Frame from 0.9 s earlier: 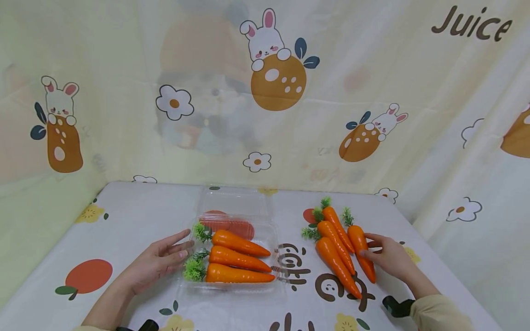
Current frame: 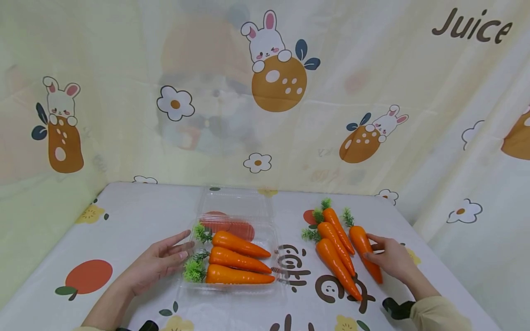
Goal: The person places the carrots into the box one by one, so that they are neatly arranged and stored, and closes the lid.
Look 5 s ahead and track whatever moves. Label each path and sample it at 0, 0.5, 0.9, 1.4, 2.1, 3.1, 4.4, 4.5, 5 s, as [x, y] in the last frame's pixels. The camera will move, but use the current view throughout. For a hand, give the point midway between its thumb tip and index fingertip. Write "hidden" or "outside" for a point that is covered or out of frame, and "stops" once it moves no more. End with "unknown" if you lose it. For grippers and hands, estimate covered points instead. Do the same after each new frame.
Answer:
orange toy carrot: [364, 252] [371, 242] [363, 227] [328, 208] [287, 212] [243, 231] [235, 228] stops
right hand: [370, 242] [376, 235] [366, 222] [337, 207] [300, 211] [259, 228] [246, 226] stops

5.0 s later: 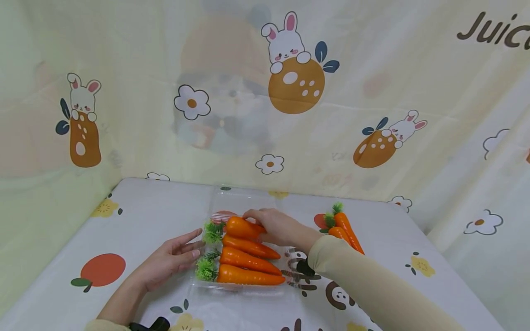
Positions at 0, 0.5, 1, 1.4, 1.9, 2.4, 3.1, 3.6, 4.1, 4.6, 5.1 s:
orange toy carrot: [348, 231] [348, 231] [348, 231] [348, 231] [348, 231] [348, 231] [348, 231] [348, 231] [356, 234] [357, 233] [360, 230]
right hand: [259, 228] [261, 228] [266, 226] [295, 216] [347, 218] [369, 220] [360, 223] [357, 227] [355, 228] [356, 229] [359, 227]

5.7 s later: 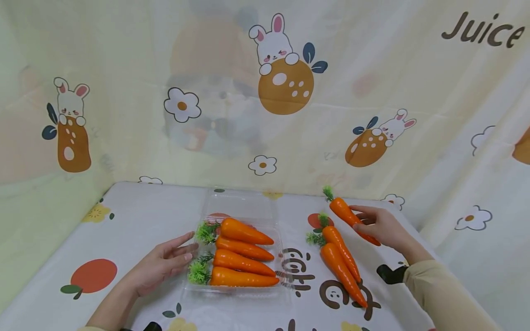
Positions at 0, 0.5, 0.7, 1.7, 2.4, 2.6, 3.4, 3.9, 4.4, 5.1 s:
orange toy carrot: [350, 218] [335, 218] [320, 223] [271, 253] [249, 260] [246, 259] [242, 248] stops
right hand: [355, 216] [342, 216] [328, 222] [284, 249] [266, 253] [263, 251] [256, 245] [258, 242] [260, 240] [263, 242]

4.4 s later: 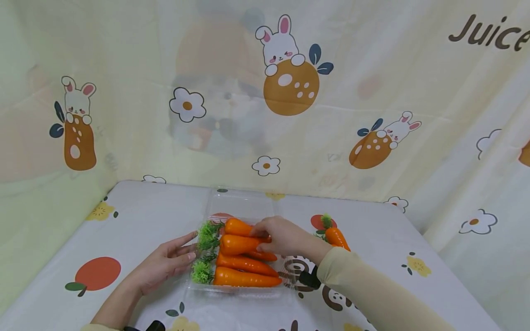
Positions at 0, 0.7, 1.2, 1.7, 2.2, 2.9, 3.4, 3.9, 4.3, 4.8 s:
orange toy carrot: [337, 238] [337, 238] [337, 238] [337, 238] [337, 238] [337, 238] [337, 238] [346, 251] stops
right hand: [263, 241] [266, 243] [276, 232] [308, 223] [339, 226] [353, 234] [352, 241] [349, 243] [350, 243] [354, 240]

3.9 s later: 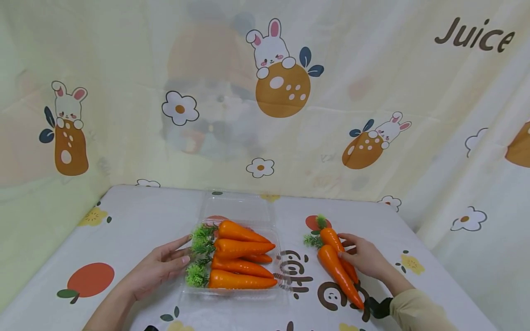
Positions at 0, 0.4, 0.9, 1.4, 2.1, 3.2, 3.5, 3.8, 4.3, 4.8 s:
orange toy carrot: [340, 251] [340, 251] [342, 248] [347, 240] [326, 242] [270, 260] [254, 265] [246, 268] [242, 269] [239, 267]
right hand: [344, 243] [344, 242] [348, 240] [352, 233] [331, 236] [280, 254] [266, 258] [259, 259] [253, 261] [251, 261]

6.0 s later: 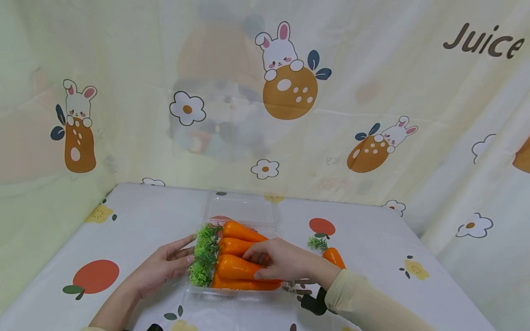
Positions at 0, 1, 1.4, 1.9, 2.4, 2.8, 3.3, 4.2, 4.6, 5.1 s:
orange toy carrot: [334, 258] [334, 258] [334, 258] [334, 258] [334, 258] [334, 258] [343, 277] [341, 272] [330, 257] [317, 243]
right hand: [258, 266] [286, 250] [313, 245] [334, 244] [345, 252] [345, 256] [341, 259] [339, 253] [329, 240] [316, 228]

